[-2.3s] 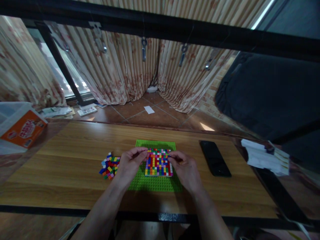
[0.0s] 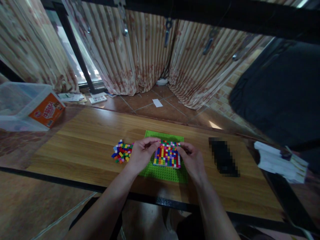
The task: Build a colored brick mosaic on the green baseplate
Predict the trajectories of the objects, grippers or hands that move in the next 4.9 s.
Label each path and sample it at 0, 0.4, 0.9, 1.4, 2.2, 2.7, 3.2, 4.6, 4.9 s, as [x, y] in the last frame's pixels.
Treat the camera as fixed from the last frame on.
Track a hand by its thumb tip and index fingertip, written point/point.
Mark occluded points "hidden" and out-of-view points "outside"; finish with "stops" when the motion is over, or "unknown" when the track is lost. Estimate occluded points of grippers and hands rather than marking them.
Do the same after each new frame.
small pale pink brick: hidden [164, 144] [168, 151] [180, 149] [179, 149] [179, 146] [178, 148] [169, 147] [159, 148]
left hand: [161, 143]/[162, 142] [166, 149]/[167, 142] [169, 152]/[171, 144] [161, 144]/[162, 139] [132, 144]/[135, 145] [132, 144]/[136, 145] [129, 149]/[137, 146] [158, 147]/[158, 147] [160, 148]/[160, 147]
right hand: [177, 146]/[177, 144] [182, 148]/[177, 144] [169, 156]/[166, 154] [180, 151]/[177, 148] [178, 149]/[178, 150] [180, 145]/[178, 147] [178, 146]/[178, 147] [172, 149]/[169, 146] [159, 150]/[157, 148]

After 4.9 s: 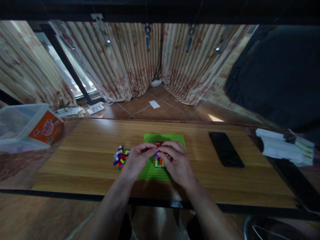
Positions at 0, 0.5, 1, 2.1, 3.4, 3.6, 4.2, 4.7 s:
left hand: [159, 150]/[158, 149] [154, 149]/[156, 150] [154, 152]/[159, 152] [153, 162]/[160, 153] [135, 151]/[140, 144] [147, 153]/[150, 146] [153, 149]/[154, 146] [156, 152]/[160, 150]
right hand: [159, 152]/[156, 150] [160, 149]/[157, 149] [157, 150]/[155, 150] [160, 156]/[154, 149] [167, 153]/[162, 149] [161, 157]/[155, 151] [164, 153]/[160, 150] [163, 152]/[158, 151]

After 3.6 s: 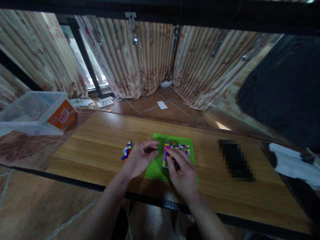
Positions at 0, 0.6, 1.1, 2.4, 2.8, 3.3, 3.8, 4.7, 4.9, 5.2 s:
small red brick: hidden hidden hidden hidden hidden hidden hidden [167, 155] [178, 152] [175, 151]
left hand: [157, 152]/[159, 145] [162, 149]/[163, 146] [164, 152]/[169, 151] [163, 154]/[169, 152] [139, 152]/[144, 150] unknown
right hand: [170, 158]/[165, 151] [174, 154]/[169, 150] [173, 153]/[168, 151] [171, 156]/[165, 152] [177, 155]/[172, 151] [176, 155]/[172, 152] [178, 154]/[173, 151] [173, 157]/[168, 155] [181, 153]/[177, 152] [177, 151]/[175, 152]

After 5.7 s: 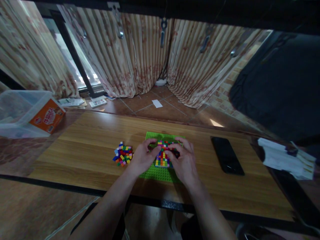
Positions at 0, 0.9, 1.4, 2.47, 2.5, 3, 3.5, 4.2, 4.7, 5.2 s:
small white brick: hidden hidden hidden hidden hidden hidden [152, 143] [169, 149] stops
left hand: [160, 147]/[159, 142] [166, 148]/[163, 142] [165, 148]/[163, 142] [122, 144]/[129, 142] [122, 145]/[129, 143] [126, 151]/[133, 148] [131, 147]/[134, 148] [136, 143]/[137, 144] [140, 143]/[141, 146] [147, 147]/[149, 148]
right hand: [167, 150]/[167, 149] [170, 148]/[170, 143] [169, 148]/[170, 143] [137, 152]/[135, 153] [137, 152]/[135, 153] [139, 151]/[138, 154] [155, 145]/[149, 144] [170, 151]/[166, 152] stops

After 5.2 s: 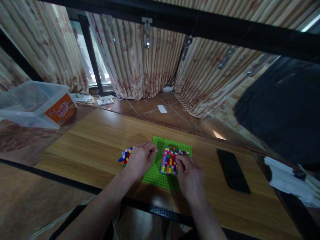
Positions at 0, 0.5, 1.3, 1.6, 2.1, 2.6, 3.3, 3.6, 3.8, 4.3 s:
small pink brick: [156, 151] [157, 151] [156, 150] [161, 151] [171, 154] [176, 160] [162, 149] [163, 149] stops
small yellow brick: hidden hidden hidden [159, 151] [166, 156] [174, 162] [160, 150] [161, 151] stops
left hand: [155, 151]/[156, 153] [155, 152]/[157, 153] [154, 151]/[157, 153] [160, 154]/[161, 152] [176, 159]/[173, 155] [177, 164]/[177, 159] [164, 154]/[163, 149] [165, 154]/[165, 151] stops
right hand: [179, 159]/[174, 159] [178, 161]/[174, 161] [177, 162]/[173, 158] [177, 163]/[172, 159] [177, 160]/[173, 157] [178, 162]/[175, 164] [183, 160]/[181, 159] [179, 159]/[178, 158] [178, 158]/[178, 158] [179, 157]/[181, 155]

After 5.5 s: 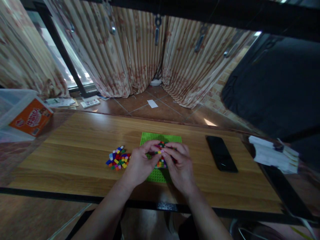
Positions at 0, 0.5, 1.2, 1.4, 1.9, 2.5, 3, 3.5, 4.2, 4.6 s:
small pink brick: [162, 150] [170, 148] [170, 151] [170, 151] [170, 145] hidden hidden hidden hidden hidden
small yellow brick: [159, 152] [158, 150] [153, 147] [153, 147] [153, 147] [154, 149] [159, 149] [163, 150] [173, 151] [177, 149]
left hand: [161, 154]/[162, 143] [159, 152]/[161, 146] [154, 149]/[155, 143] [154, 149]/[155, 143] [154, 149]/[155, 143] [155, 150]/[157, 144] [160, 151]/[161, 145] [164, 153]/[163, 146] [155, 148]/[155, 141] [155, 147]/[154, 141]
right hand: [164, 152]/[160, 151] [172, 150]/[167, 149] [172, 150]/[171, 152] [172, 152]/[170, 153] [172, 146]/[172, 143] [170, 147]/[169, 143] [164, 152]/[161, 147] [166, 151]/[164, 151] [175, 152]/[173, 152] [176, 150]/[176, 147]

